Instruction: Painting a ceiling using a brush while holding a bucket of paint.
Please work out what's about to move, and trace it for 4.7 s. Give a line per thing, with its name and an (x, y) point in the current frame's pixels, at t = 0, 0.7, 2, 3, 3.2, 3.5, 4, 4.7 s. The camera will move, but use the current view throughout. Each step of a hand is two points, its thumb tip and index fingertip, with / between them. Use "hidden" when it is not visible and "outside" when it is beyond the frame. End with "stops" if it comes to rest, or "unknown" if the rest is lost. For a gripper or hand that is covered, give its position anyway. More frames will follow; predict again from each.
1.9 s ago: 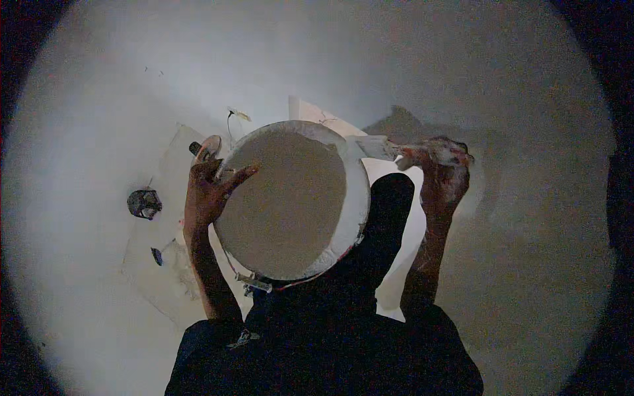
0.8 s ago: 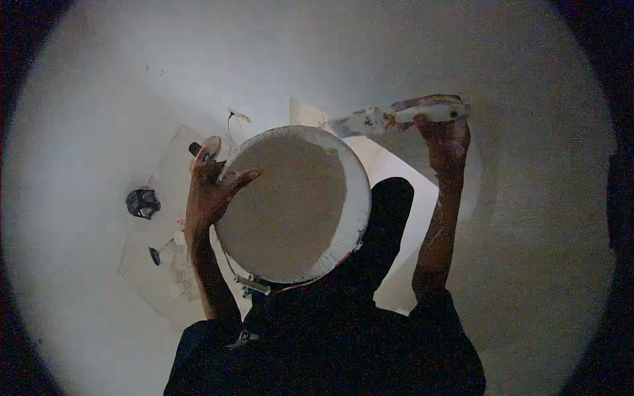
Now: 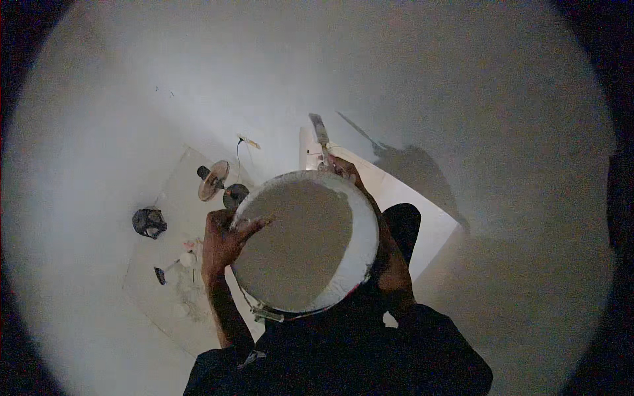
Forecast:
white paint bucket: (304, 243) (291, 247) (288, 244) (286, 243) (285, 243) (281, 245) (286, 242) (287, 241)
flat paintbrush: (326, 150) (306, 140) (313, 81) (321, 73) (315, 122) (309, 131) (312, 106) (327, 69)
left hand: (254, 222)/(235, 219) (253, 225)/(225, 224) (247, 222)/(233, 222) (240, 220)/(228, 222) (246, 219)/(233, 221) (245, 219)/(233, 220) (244, 221)/(234, 218) (249, 216)/(235, 215)
right hand: (325, 178)/(312, 176) (305, 138)/(302, 140) (305, 83)/(301, 93) (303, 86)/(297, 96) (311, 126)/(305, 132) (315, 121)/(309, 126) (302, 112)/(294, 124) (325, 76)/(313, 90)

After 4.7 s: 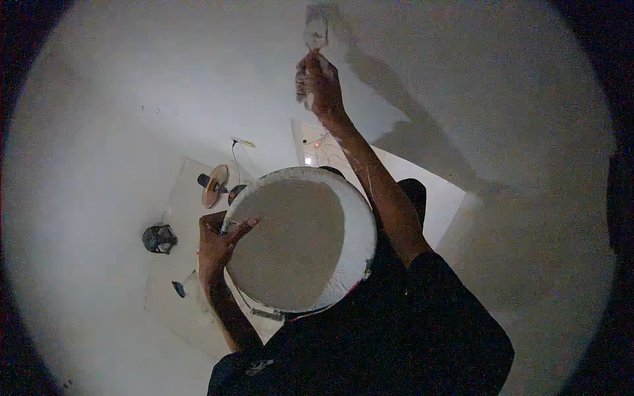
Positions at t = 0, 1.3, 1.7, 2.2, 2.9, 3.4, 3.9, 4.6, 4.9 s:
white paint bucket: (299, 241) (297, 242) (295, 241) (299, 241) (296, 232) (307, 231) stops
flat paintbrush: (315, 49) (320, 140) (316, 52) (357, 149) (331, 229) (327, 225) (349, 214) (378, 178) (373, 174)
left hand: (255, 220)/(240, 220) (255, 223)/(237, 219) (252, 221)/(242, 220) (258, 218)/(238, 223) (265, 202)/(253, 190) (271, 202)/(260, 190) (274, 207)/(246, 200) (275, 207)/(250, 206) (272, 207)/(239, 193)
right hand: (314, 57)/(304, 74) (320, 128)/(313, 134) (318, 59)/(309, 77) (363, 155)/(352, 161) (331, 232)/(332, 223) (329, 232)/(326, 220) (349, 206)/(352, 199) (397, 172)/(396, 167) (391, 165)/(392, 162)

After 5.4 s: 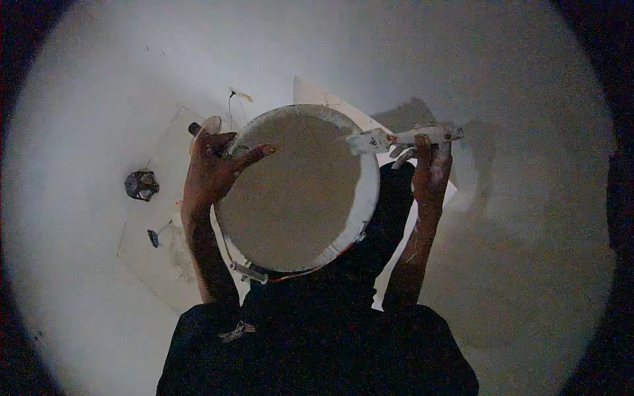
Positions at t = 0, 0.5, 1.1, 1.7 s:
flat paintbrush: (396, 139) (411, 139) (398, 158) (390, 120)
left hand: (267, 154)/(231, 142) (270, 159)/(239, 152) (264, 160)/(215, 126) (268, 161)/(236, 144)
right hand: (417, 136)/(416, 131) (436, 142)/(439, 136) (438, 156)/(435, 144) (423, 120)/(418, 105)

